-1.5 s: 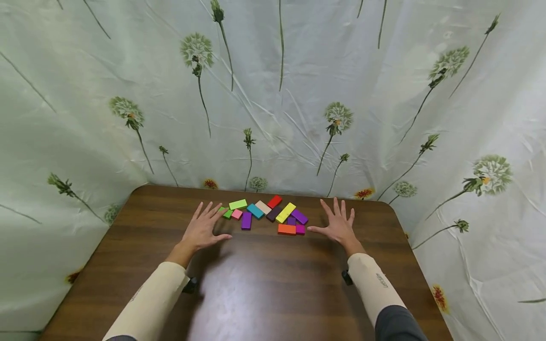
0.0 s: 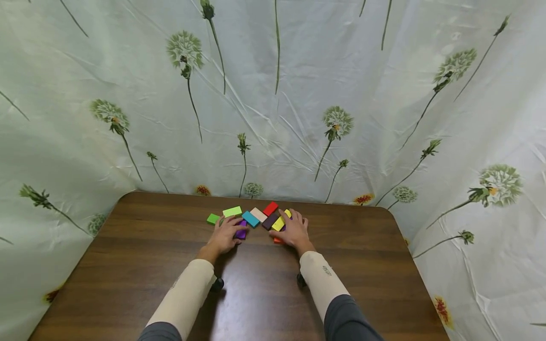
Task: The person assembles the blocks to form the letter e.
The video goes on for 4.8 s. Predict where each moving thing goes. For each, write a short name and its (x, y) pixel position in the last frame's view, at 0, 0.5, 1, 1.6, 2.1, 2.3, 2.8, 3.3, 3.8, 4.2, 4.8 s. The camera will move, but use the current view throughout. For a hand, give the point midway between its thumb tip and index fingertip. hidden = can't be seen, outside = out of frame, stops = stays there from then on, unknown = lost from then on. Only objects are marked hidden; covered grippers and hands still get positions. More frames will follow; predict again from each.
long yellow block: (281, 221) (281, 221) (282, 219) (282, 219) (273, 238) (271, 249) (265, 265) (265, 270) stops
right hand: (271, 222) (272, 223) (273, 224) (273, 224) (266, 242) (264, 252) (257, 269) (257, 273) (257, 273) (259, 275) (263, 273)

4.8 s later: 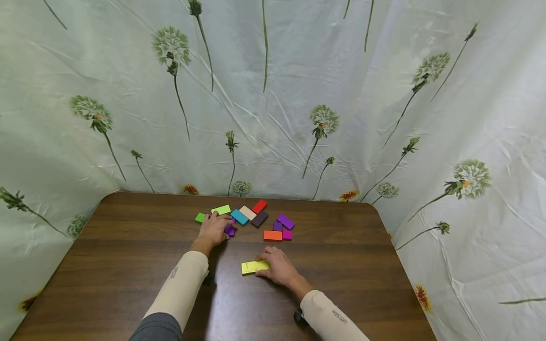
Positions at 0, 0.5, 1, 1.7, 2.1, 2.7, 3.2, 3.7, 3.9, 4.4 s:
purple rectangular block: (230, 229) (230, 229) (231, 230) (228, 237) (222, 246) (222, 259) (229, 264) stops
left hand: (229, 234) (229, 234) (229, 234) (228, 240) (223, 251) (223, 266) (228, 267) stops

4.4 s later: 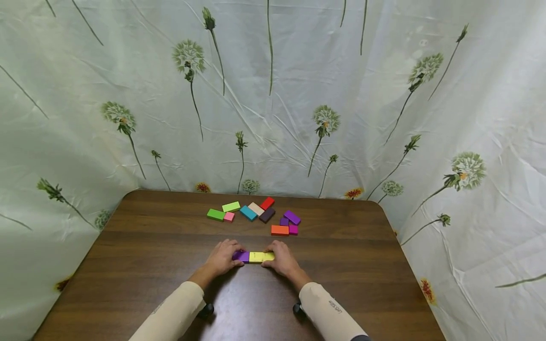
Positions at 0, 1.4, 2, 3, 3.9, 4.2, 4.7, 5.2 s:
orange block: (280, 229) (280, 229) (277, 230) (277, 225) (278, 242) stops
right hand: (259, 262) (260, 258) (273, 233) (272, 230) (273, 242) stops

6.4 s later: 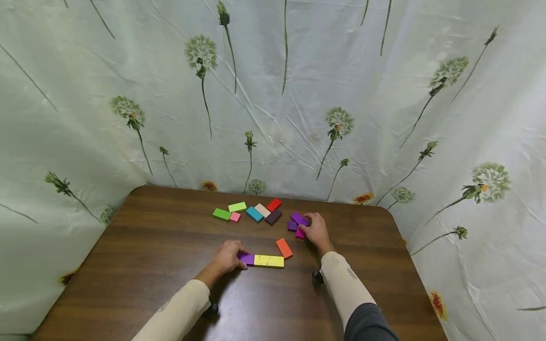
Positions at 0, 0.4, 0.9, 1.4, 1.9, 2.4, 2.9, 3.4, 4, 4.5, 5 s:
purple rectangular block: (299, 219) (298, 218) (299, 218) (285, 219) (271, 230) (269, 231) stops
right hand: (299, 223) (298, 222) (298, 220) (283, 223) (269, 232) (267, 234) (266, 234) (266, 235) (266, 235) (269, 230) (280, 218)

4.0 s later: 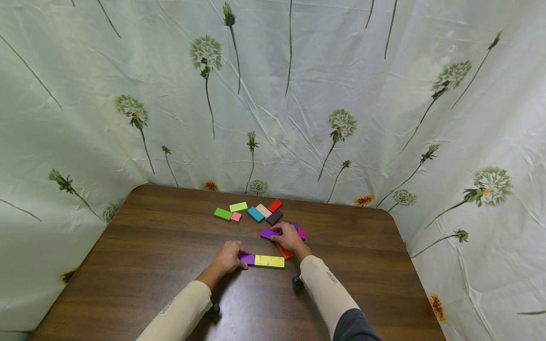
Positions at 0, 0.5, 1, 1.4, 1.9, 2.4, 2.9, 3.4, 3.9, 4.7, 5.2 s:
dark brown block: (274, 217) (274, 217) (274, 217) (273, 219) (274, 220) (270, 219) (248, 226) (248, 230) stops
right hand: (267, 236) (270, 231) (281, 219) (272, 221) (273, 222) (268, 222) (247, 228) (246, 232) stops

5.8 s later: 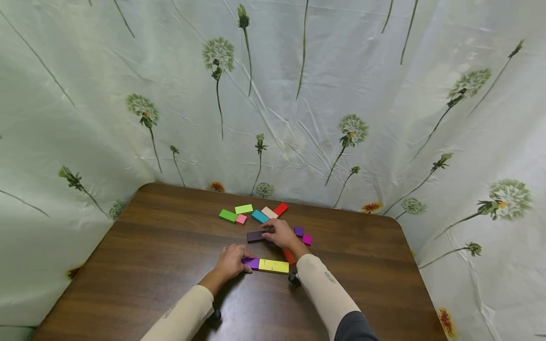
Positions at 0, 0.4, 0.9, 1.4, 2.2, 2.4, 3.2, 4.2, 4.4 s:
green block: (228, 216) (228, 216) (228, 216) (228, 216) (228, 216) (228, 216) (230, 217) (229, 221) (227, 230)
left hand: (251, 267) (251, 267) (251, 267) (251, 266) (253, 268) (252, 260) (227, 219) (227, 223) (226, 231)
right hand: (258, 234) (265, 253) (265, 269) stops

